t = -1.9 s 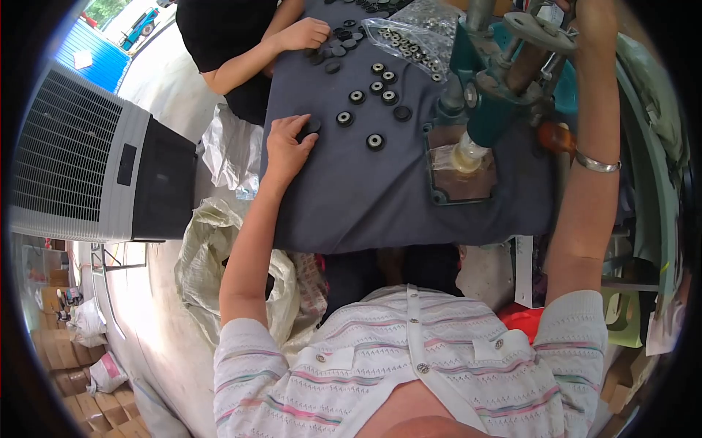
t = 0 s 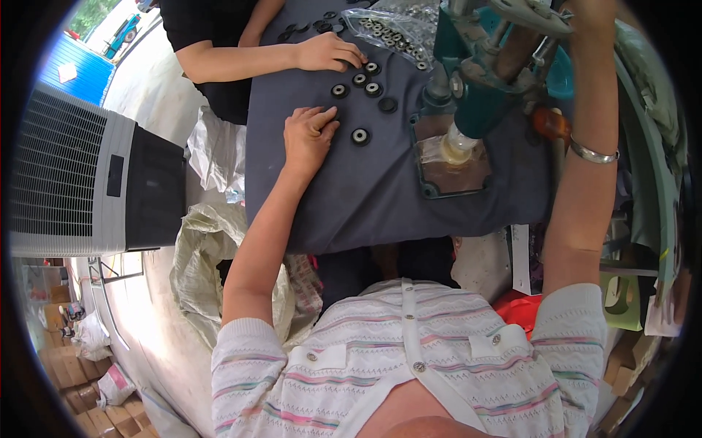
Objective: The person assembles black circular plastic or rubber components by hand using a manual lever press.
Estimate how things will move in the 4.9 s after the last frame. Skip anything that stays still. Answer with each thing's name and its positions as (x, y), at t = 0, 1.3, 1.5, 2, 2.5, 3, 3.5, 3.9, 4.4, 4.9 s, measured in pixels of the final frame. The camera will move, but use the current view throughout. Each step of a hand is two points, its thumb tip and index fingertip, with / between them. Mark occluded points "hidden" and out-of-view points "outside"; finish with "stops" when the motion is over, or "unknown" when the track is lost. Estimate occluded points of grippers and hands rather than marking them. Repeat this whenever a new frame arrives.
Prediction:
press lever with red knob: hidden hidden hidden hidden hidden (565, 265) (645, 81) outside outside hidden
black wheel with metal bearing: (328, 116) (331, 118) (365, 115) (437, 144) (438, 143) (440, 145) (418, 136) (218, 278) hidden hidden
left hand: (334, 122)/(333, 109) (337, 120)/(334, 106) (368, 125)/(365, 109) (451, 155)/(444, 119) (451, 158)/(443, 104) (446, 158)/(441, 99) (422, 147)/(407, 106) (225, 275)/(213, 267) (319, 123)/(320, 115) (331, 105)/(333, 100)

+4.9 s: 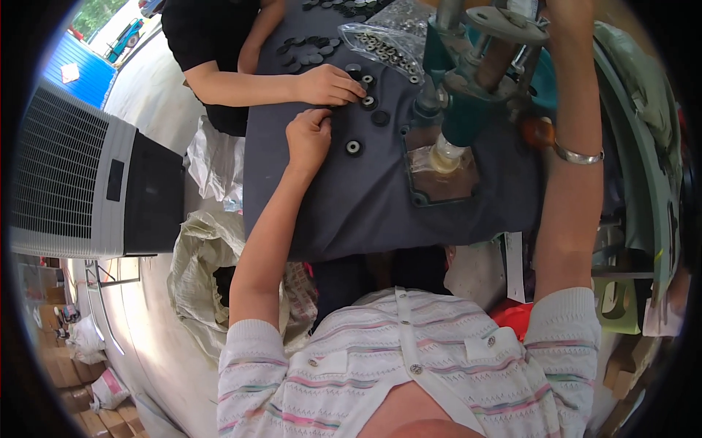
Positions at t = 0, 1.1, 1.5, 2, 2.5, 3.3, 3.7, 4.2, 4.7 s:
black wheel with metal bearing: hidden (328, 131) (332, 146) stops
black round cap: hidden hidden hidden hidden hidden hidden (312, 97) (314, 102) (294, 124)
left hand: (327, 118)/(329, 113) (327, 137)/(332, 123) (334, 151)/(338, 128) (368, 137)/(373, 119) (321, 103)/(326, 98) (305, 83)/(304, 74) (304, 112)/(298, 93) (305, 110)/(307, 102) (300, 122)/(298, 115)

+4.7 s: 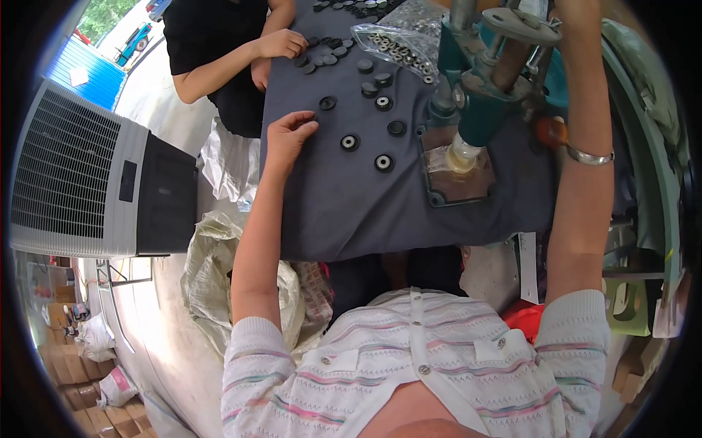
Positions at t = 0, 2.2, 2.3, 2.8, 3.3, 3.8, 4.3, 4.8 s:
press lever with red knob: hidden hidden hidden hidden (653, 193) (589, 248) outside outside
black wheel with metal bearing: (349, 142) (350, 142) (364, 143) (450, 155) (451, 155) (446, 151) (245, 237) hidden
left hand: (315, 123)/(313, 116) (354, 148)/(352, 133) (363, 152)/(362, 132) (458, 166)/(453, 115) (462, 169)/(452, 114) (459, 163)/(446, 108) (257, 238)/(250, 226) (305, 140)/(298, 121)

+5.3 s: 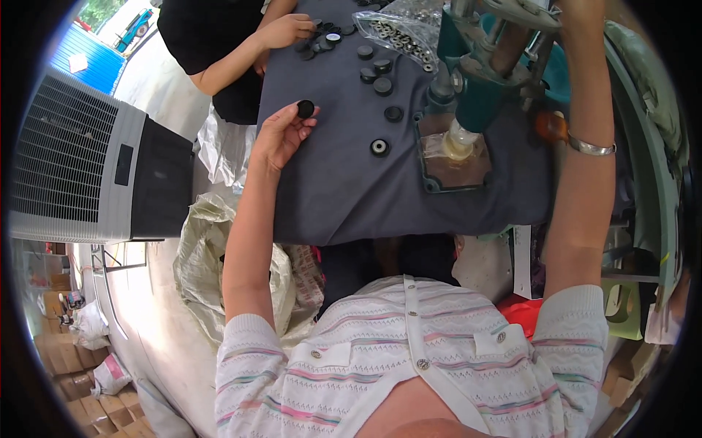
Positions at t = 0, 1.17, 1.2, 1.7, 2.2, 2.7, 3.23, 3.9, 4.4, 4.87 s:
black wheel with metal bearing: (380, 147) (380, 147) (380, 147) (380, 147) (380, 147) (380, 147) (383, 148) (383, 147) (383, 143) (451, 148)
black round cap: (305, 108) (314, 124) stops
black round cap: hidden (300, 53) (299, 54) (287, 107) (299, 140) (370, 143) hidden hidden hidden hidden
left hand: (298, 106)/(308, 102) (297, 56)/(304, 49) (296, 58)/(303, 52) (281, 107)/(287, 93) (299, 146)/(294, 128) (373, 150)/(373, 128) (382, 159)/(385, 136) (379, 156)/(384, 132) (383, 153)/(387, 128) (451, 154)/(446, 92)

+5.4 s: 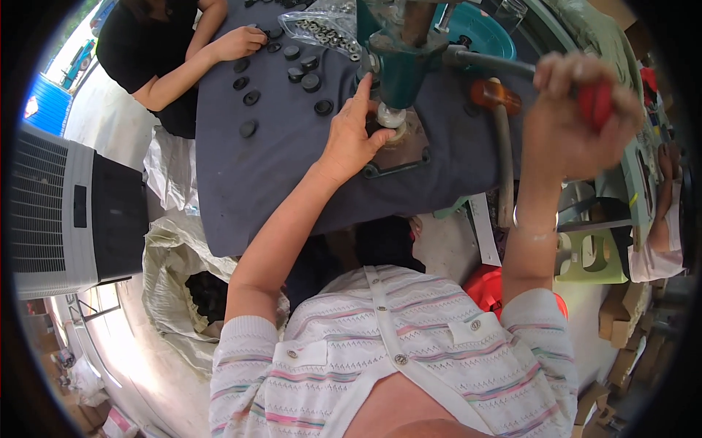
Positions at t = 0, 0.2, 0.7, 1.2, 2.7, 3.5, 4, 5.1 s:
press lever with red knob: (595, 103) (532, 209) outside outside hidden hidden hidden (604, 53)
black wheel with metal bearing: (376, 124) (378, 124) (351, 125) hidden hidden hidden hidden hidden
black wheel with metal bearing: (295, 74) (295, 74) (295, 74) (295, 74) (294, 71) (297, 72) (295, 76) (378, 123)
left hand: (389, 136)/(366, 74) (391, 138)/(371, 72) (360, 133)/(340, 90) (180, 249)/(172, 236) (296, 76)/(298, 62) (298, 77)/(295, 69) (299, 83)/(293, 72) (393, 135)/(375, 93)
right hand: (633, 129)/(623, 90) (539, 228)/(534, 208) outside unknown

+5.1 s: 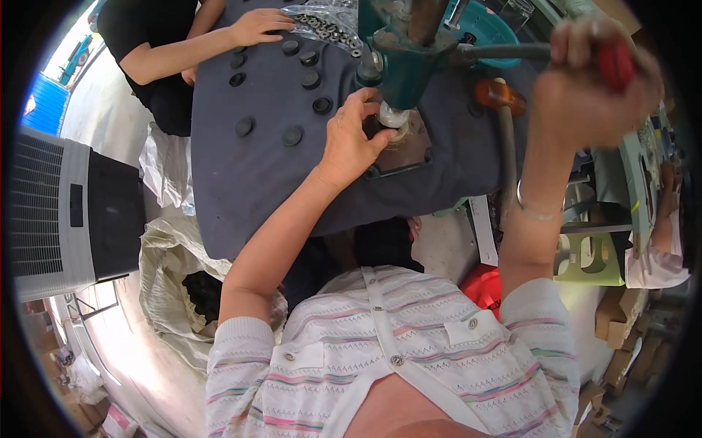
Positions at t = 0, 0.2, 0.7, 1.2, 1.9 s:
press lever with red knob: (614, 62) (573, 185) (606, 119) outside outside
black wheel with metal bearing: (375, 124) (369, 126) (374, 126) (170, 266) hidden
left hand: (391, 136)/(372, 93) (388, 136)/(368, 86) (389, 135)/(371, 83) (185, 258)/(177, 247) (302, 66)/(302, 49)
right hand: (644, 84)/(634, 63) (602, 205)/(587, 187) (629, 115)/(599, 84) unknown

